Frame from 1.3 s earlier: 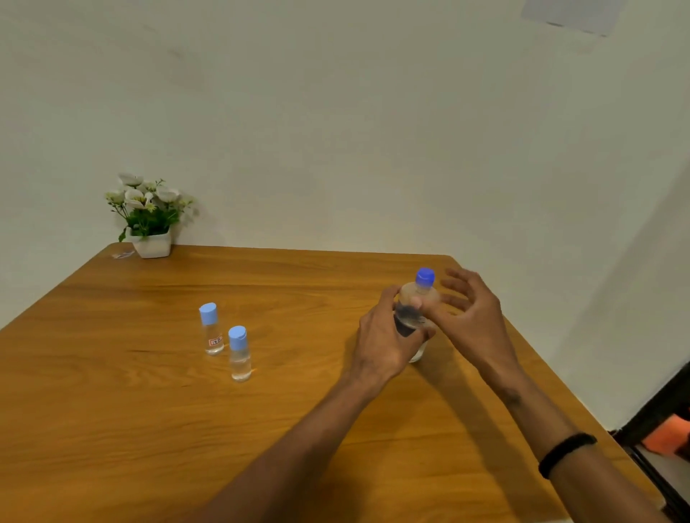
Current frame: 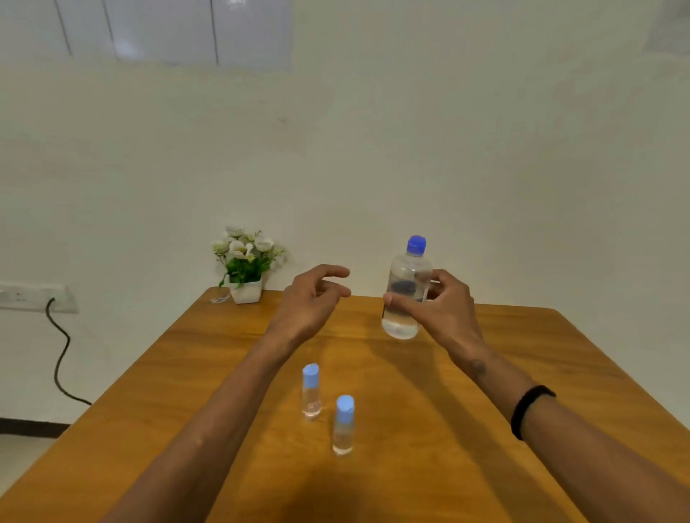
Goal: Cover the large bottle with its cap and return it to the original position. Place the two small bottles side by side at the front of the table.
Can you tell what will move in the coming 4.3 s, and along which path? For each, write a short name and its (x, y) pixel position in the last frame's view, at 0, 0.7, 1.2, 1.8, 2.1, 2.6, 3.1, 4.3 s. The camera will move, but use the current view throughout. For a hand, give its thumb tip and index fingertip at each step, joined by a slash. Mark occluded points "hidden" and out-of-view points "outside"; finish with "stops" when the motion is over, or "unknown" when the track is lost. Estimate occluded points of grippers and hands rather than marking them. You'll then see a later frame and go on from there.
large clear bottle with dark blue cap: (406, 291) (298, 272) (292, 271) (289, 276) stops
small blue-capped bottle with red label: (312, 391) (312, 391) (312, 391) (312, 391) (312, 391) (324, 391) (470, 334) (505, 295)
small plain blue-capped bottle: (344, 425) (344, 425) (344, 425) (344, 425) (344, 425) (368, 403) (521, 329) (517, 295)
left hand: (333, 290)/(346, 271) (281, 302)/(275, 280) (282, 306)/(269, 278) (276, 360)/(284, 331) (311, 391)/(299, 357) (332, 375)/(323, 359) (479, 320)/(475, 311) (516, 291)/(495, 282)
right hand: (386, 298)/(413, 274) (277, 281)/(300, 266) (272, 282)/(295, 270) (376, 358)/(351, 343) (334, 450)/(338, 392) (368, 401)/(373, 393) (521, 316)/(523, 322) (511, 298)/(525, 291)

